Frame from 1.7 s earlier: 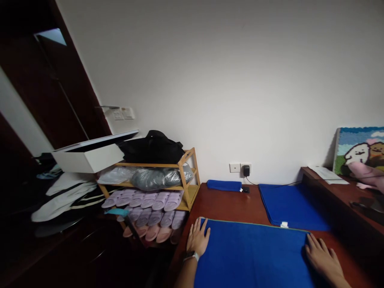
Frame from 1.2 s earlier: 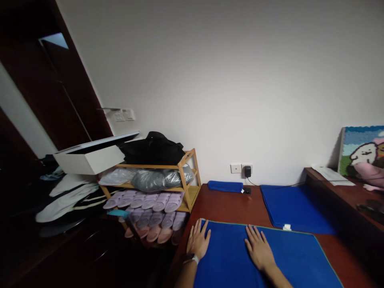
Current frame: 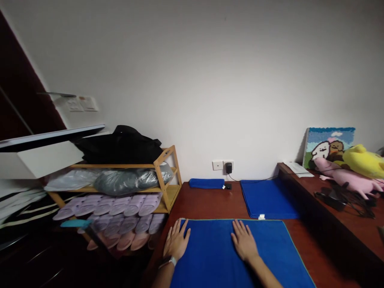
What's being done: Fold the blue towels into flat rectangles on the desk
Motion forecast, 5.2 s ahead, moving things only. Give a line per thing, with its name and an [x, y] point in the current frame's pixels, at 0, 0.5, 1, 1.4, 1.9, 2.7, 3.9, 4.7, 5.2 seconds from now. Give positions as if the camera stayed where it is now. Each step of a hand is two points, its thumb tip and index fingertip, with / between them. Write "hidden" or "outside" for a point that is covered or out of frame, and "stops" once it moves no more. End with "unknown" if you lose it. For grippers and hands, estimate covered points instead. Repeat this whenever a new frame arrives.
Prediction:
left hand: [188, 229]/[186, 219] [188, 229]/[186, 219] [188, 230]/[186, 220] [188, 230]/[186, 219] [188, 229]/[186, 219] [185, 248]/[183, 234] [197, 250]/[195, 234] [191, 266]/[189, 246] [192, 265]/[190, 245]
right hand: [232, 234]/[233, 222] [279, 235]/[281, 224] [221, 235]/[222, 223] [263, 234]/[264, 222] [278, 231]/[280, 222] [280, 246]/[280, 233] [264, 250]/[263, 235] [263, 250]/[263, 236] [248, 271]/[247, 250]

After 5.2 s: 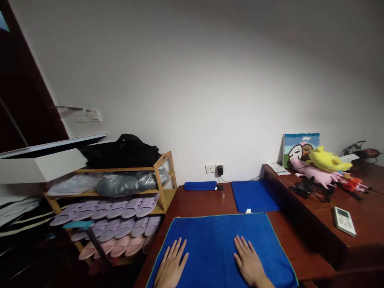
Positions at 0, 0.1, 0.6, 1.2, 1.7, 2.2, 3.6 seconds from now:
left hand: [187, 254]/[186, 239] [187, 254]/[185, 238] [172, 257]/[173, 251] [178, 233]/[179, 227] [184, 225]/[183, 216] [184, 225]/[182, 216] outside/[165, 272]
right hand: [235, 253]/[235, 238] [252, 249]/[252, 236] [274, 249]/[274, 237] [260, 222]/[259, 216] [260, 222]/[261, 214] [225, 221]/[226, 212] outside/[268, 256]

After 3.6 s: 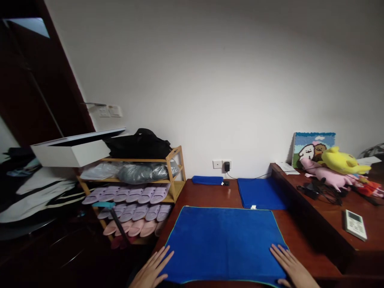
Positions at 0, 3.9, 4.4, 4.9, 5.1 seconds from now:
blue towel with green trim: [226, 239] [204, 243] [203, 245] [195, 242] [202, 239]
right hand: [278, 279]/[270, 249] [187, 209]/[186, 209] [186, 210]/[185, 210] [200, 193]/[202, 194] [225, 188]/[222, 186]

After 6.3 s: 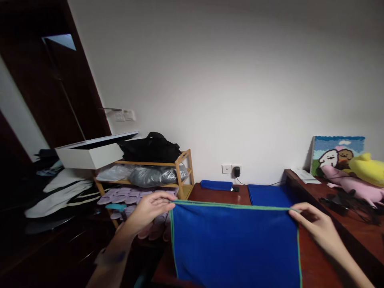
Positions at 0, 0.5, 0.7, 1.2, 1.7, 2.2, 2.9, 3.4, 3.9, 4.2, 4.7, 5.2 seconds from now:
blue towel with green trim: [235, 246] [223, 235] [223, 234] [221, 243] [219, 238] [224, 244] [227, 242] stops
left hand: [173, 206]/[173, 201] [201, 235]/[202, 233] [199, 268]/[202, 250] [209, 279]/[214, 272] [211, 253]/[206, 237] [215, 248]/[216, 234] [217, 264]/[216, 245] [238, 230]/[239, 223] [220, 217]/[218, 209] [219, 215]/[216, 207] [218, 213]/[214, 205] [244, 226]/[242, 216]
right hand: [290, 212]/[291, 212] [245, 239]/[243, 233] [246, 264]/[244, 249] [250, 242]/[250, 233] [238, 244]/[241, 231] [235, 246]/[240, 233] [242, 221]/[245, 213] stops

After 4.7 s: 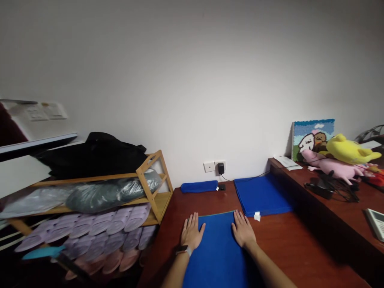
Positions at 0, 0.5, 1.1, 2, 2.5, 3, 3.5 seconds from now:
left hand: [204, 223]/[198, 213] [235, 233]/[232, 220] [204, 245]/[195, 232] [204, 235]/[196, 224] [229, 252]/[225, 235] [196, 259]/[187, 244] [236, 259]/[231, 239]
right hand: [233, 223]/[235, 212] [234, 224]/[235, 213] [234, 226]/[236, 214] [234, 235]/[237, 222] [238, 243]/[239, 229] [238, 254]/[240, 237] [241, 261]/[242, 242]

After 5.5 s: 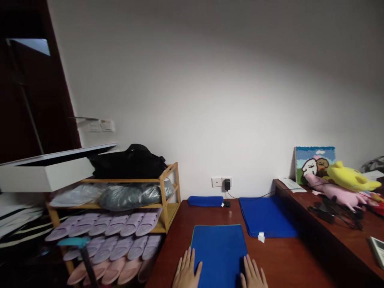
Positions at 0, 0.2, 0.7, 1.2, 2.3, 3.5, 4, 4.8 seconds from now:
left hand: [201, 264]/[195, 249] [201, 264]/[194, 249] [202, 259]/[194, 247] [230, 250]/[224, 238] [204, 250]/[197, 238] [205, 235]/[199, 225] [236, 238]/[234, 227] [206, 243]/[199, 233]
right hand: [239, 266]/[241, 251] [238, 251]/[241, 239] [240, 249]/[243, 238] [241, 251]/[244, 239] [236, 233]/[239, 225] [235, 235]/[240, 227] [236, 236]/[238, 226] [237, 244]/[239, 233]

